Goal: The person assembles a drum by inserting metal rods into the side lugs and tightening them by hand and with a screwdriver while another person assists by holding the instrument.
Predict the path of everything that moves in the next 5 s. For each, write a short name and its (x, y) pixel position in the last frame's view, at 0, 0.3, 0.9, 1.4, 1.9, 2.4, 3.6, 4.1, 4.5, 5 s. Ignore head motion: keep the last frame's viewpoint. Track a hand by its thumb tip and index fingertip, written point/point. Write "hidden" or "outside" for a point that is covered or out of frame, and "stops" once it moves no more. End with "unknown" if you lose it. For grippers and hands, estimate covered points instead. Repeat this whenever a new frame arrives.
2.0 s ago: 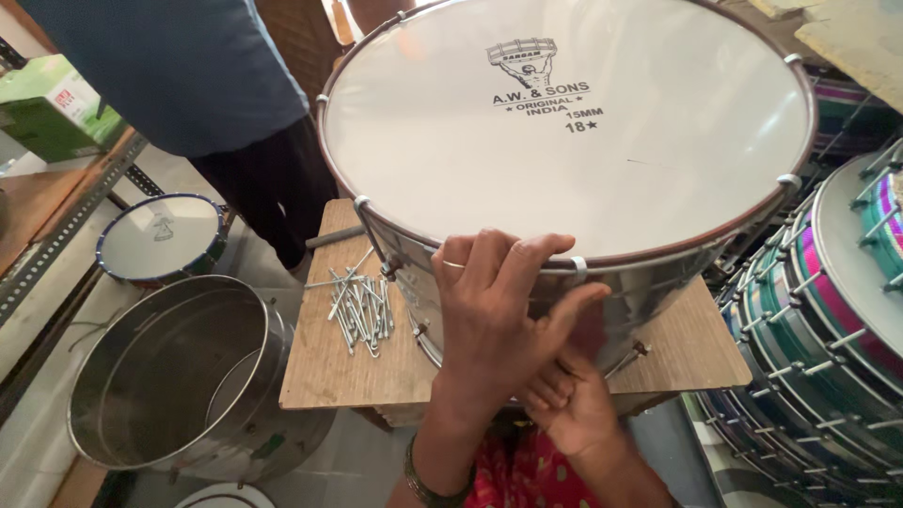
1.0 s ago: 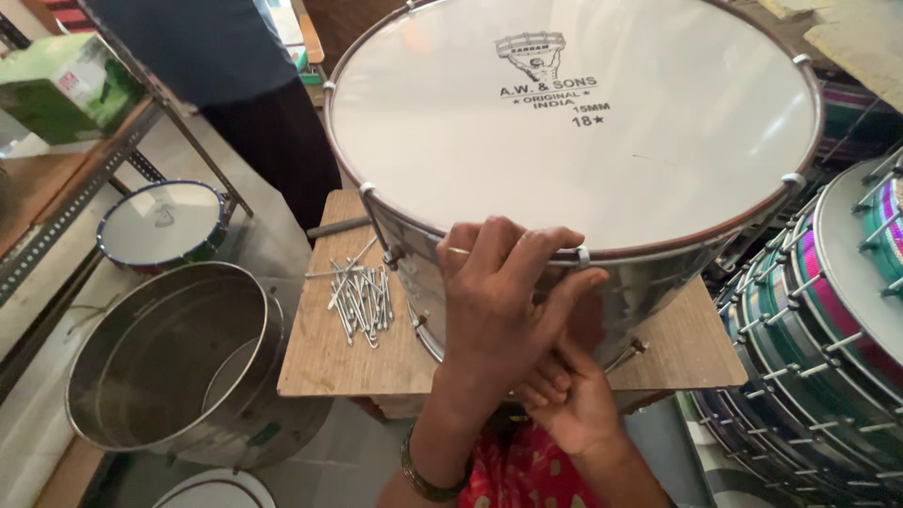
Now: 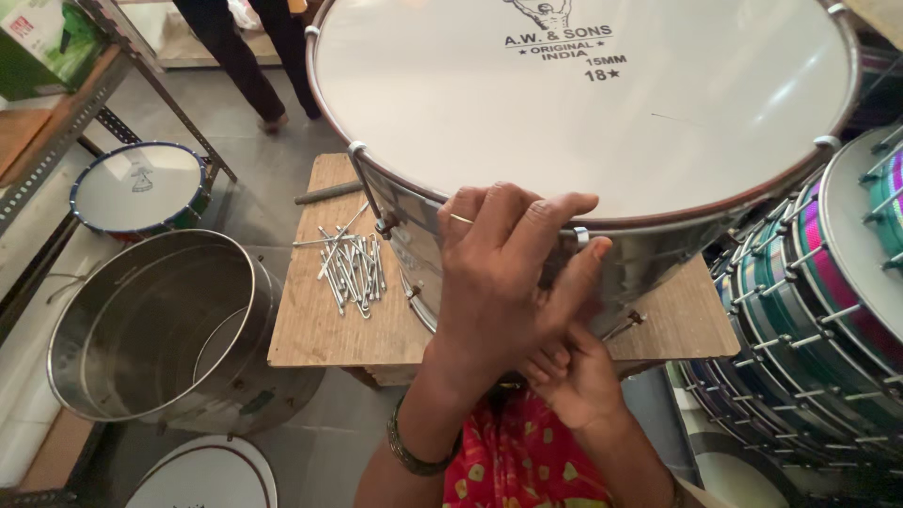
silver hooked tension rod: (581, 246) (572, 252) (565, 297) (544, 312) (545, 316) (538, 325) (545, 313) (544, 315) (546, 311) (549, 306)
left hand: (600, 247)/(586, 199) (587, 249)/(582, 197) (605, 259)/(592, 219) (585, 249)/(589, 225) (592, 240)/(587, 216) (592, 240)/(584, 214) (607, 247)/(581, 215) (602, 253)/(579, 219) (599, 249)/(575, 218) (605, 250)/(584, 213)
right hand: (562, 311)/(545, 316) (558, 314)/(547, 327) (567, 297)/(561, 320) (537, 329)/(520, 337) (547, 322)/(526, 332) (541, 335)/(518, 337) (528, 333)/(518, 347) (529, 348)/(528, 359) (531, 353)/(532, 361) (531, 342)/(522, 348)

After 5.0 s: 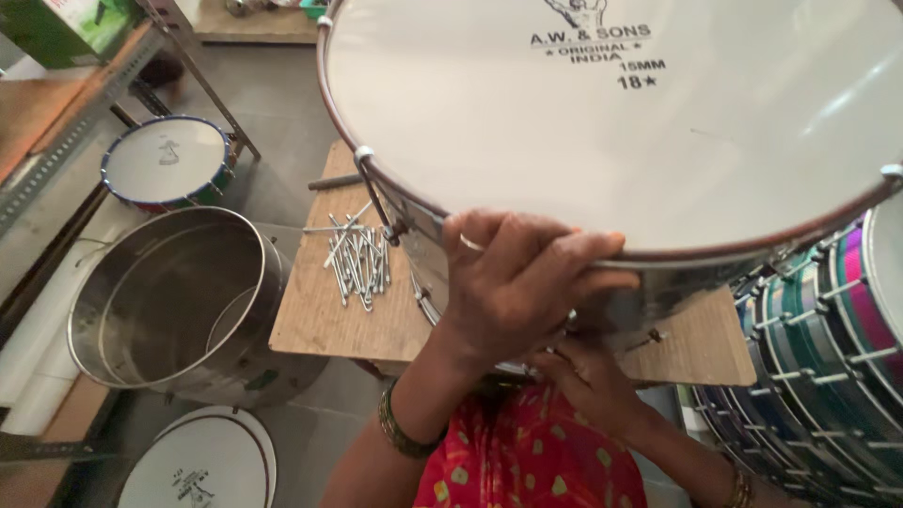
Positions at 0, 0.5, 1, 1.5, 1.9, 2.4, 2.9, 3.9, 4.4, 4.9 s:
silver hooked tension rod: (562, 327) (553, 319) (576, 307) (588, 304) (608, 314) (604, 328) (600, 319) (566, 340) (632, 332) (559, 373)
left hand: (628, 284)/(609, 240) (623, 276)/(614, 223) (535, 363)/(525, 334) (533, 336)/(529, 321) (542, 344)/(530, 317) (554, 357)/(543, 323) (553, 345)/(543, 334) (522, 367)/(516, 354) (519, 370)/(515, 359) (536, 395)/(524, 367)
right hand: (539, 357)/(529, 361) (536, 349)/(527, 341) (559, 331)/(555, 327) (619, 318)/(618, 306) (620, 290)/(623, 298) (604, 307)/(625, 309) (611, 311)/(623, 296) (556, 366)/(551, 346) (671, 367)/(671, 349) (562, 381)/(575, 362)

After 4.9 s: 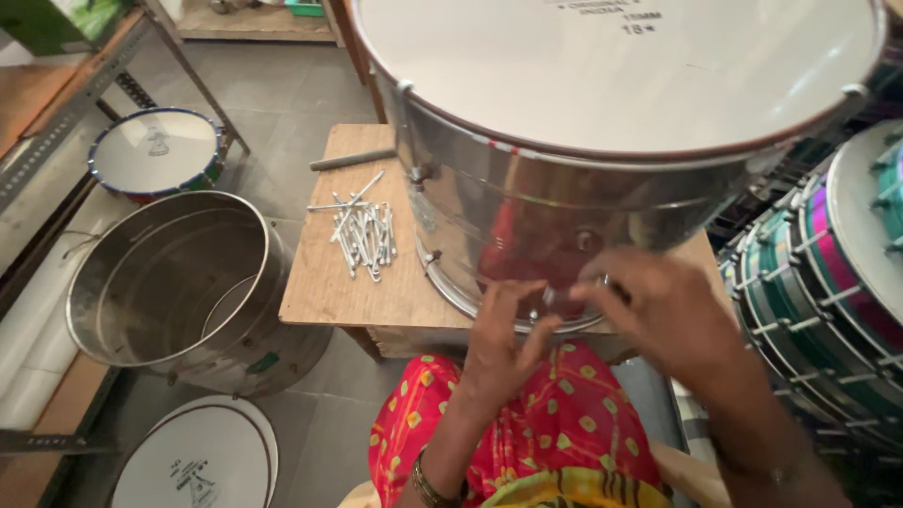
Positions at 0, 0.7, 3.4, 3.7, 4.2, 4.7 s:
silver hooked tension rod: (576, 289) (398, 298) hidden hidden (403, 244) (403, 244)
left hand: (554, 312)/(543, 286) (398, 313)/(392, 307) (449, 238)/(445, 221) (435, 245)/(432, 230) (517, 255)/(508, 236) (599, 189)/(582, 143)
right hand: (578, 295)/(589, 280) (556, 386)/(553, 358) outside (868, 181)/(857, 165) (759, 193)/(769, 192) (754, 201)/(765, 204)

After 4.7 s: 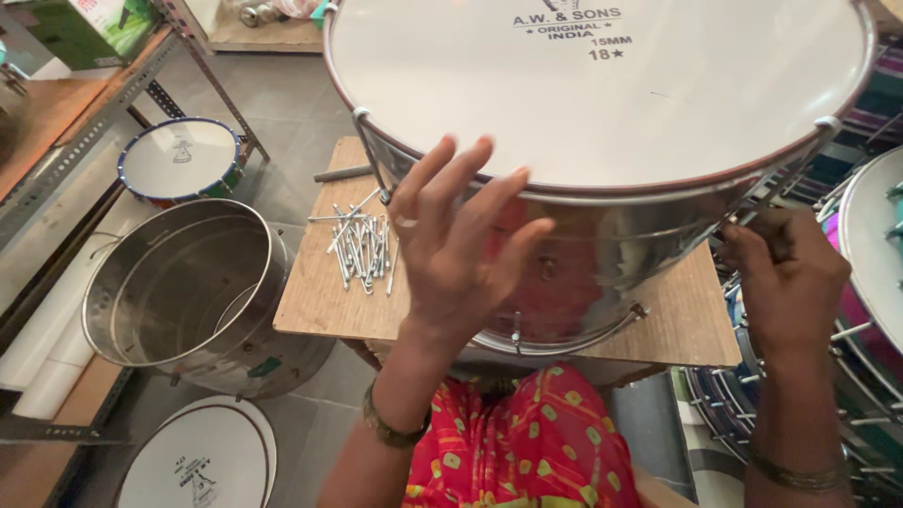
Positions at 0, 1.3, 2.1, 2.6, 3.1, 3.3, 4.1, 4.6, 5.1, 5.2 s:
left hand: (543, 223)/(515, 180) (502, 188)/(478, 141) (518, 202)/(473, 140) (500, 287)/(493, 269) (577, 271)/(600, 298) (571, 267)/(606, 309) (571, 281)/(601, 342) (528, 289)/(533, 280) (554, 293)/(574, 279) (555, 290)/(571, 279)
right hand: (734, 232)/(746, 235) (464, 143)/(464, 144) (563, 174)/(593, 150) (683, 230)/(742, 160) (689, 216)/(735, 166) (684, 217)/(735, 164) (687, 222)/(735, 167) (693, 220)/(742, 161) (683, 222)/(736, 163) (681, 220)/(734, 168)

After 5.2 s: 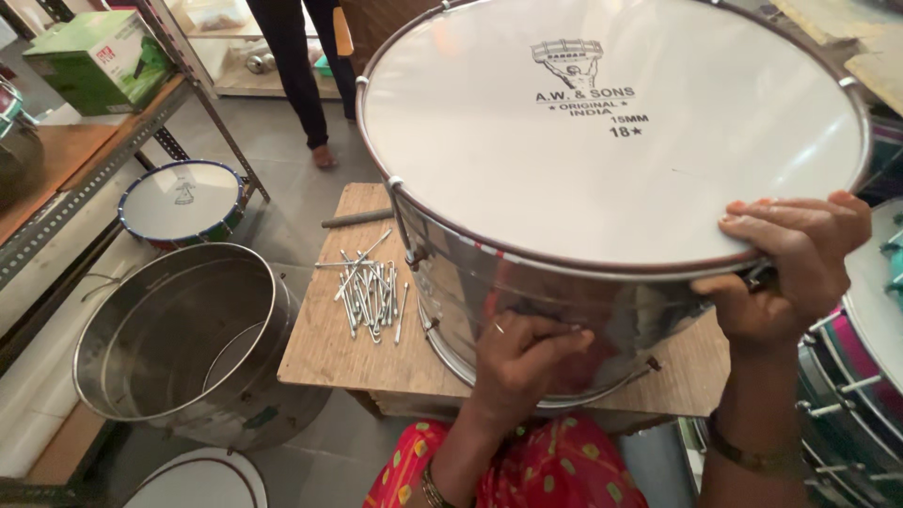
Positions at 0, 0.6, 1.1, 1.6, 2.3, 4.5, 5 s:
left hand: (568, 345)/(584, 336) (579, 351)/(576, 334) (579, 331)/(589, 355) (502, 316)/(533, 336) (654, 422)/(607, 377) outside unknown
right hand: (689, 287)/(731, 236) (690, 286)/(730, 238) (686, 287)/(728, 237) (663, 272)/(714, 232) (653, 261)/(704, 228) (627, 240)/(643, 218) (639, 239)/(660, 216)

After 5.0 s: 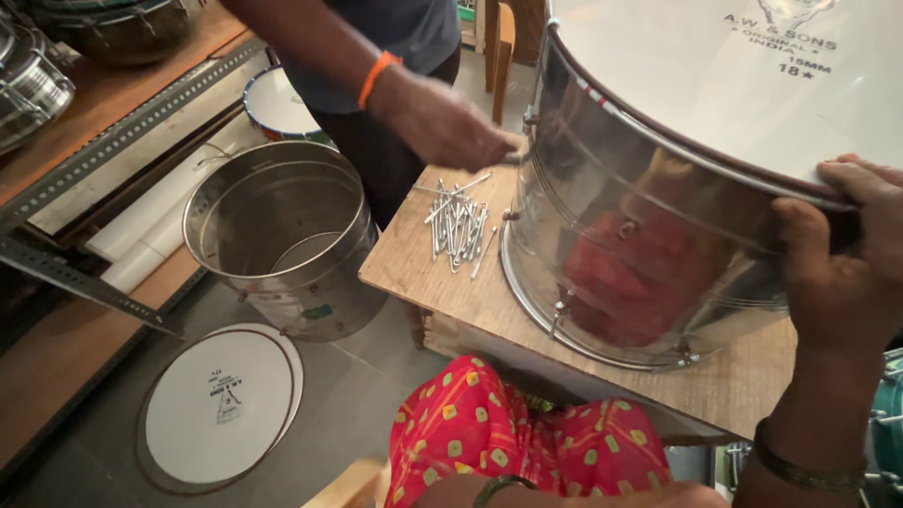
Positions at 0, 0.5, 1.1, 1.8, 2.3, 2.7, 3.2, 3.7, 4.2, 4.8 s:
right hand: (791, 214)/(828, 194) (774, 226)/(814, 201) (796, 204)/(818, 180) (775, 216)/(802, 197) (753, 209)/(802, 193) (767, 219)/(810, 202) (763, 222)/(811, 201) (763, 213)/(800, 199) stops

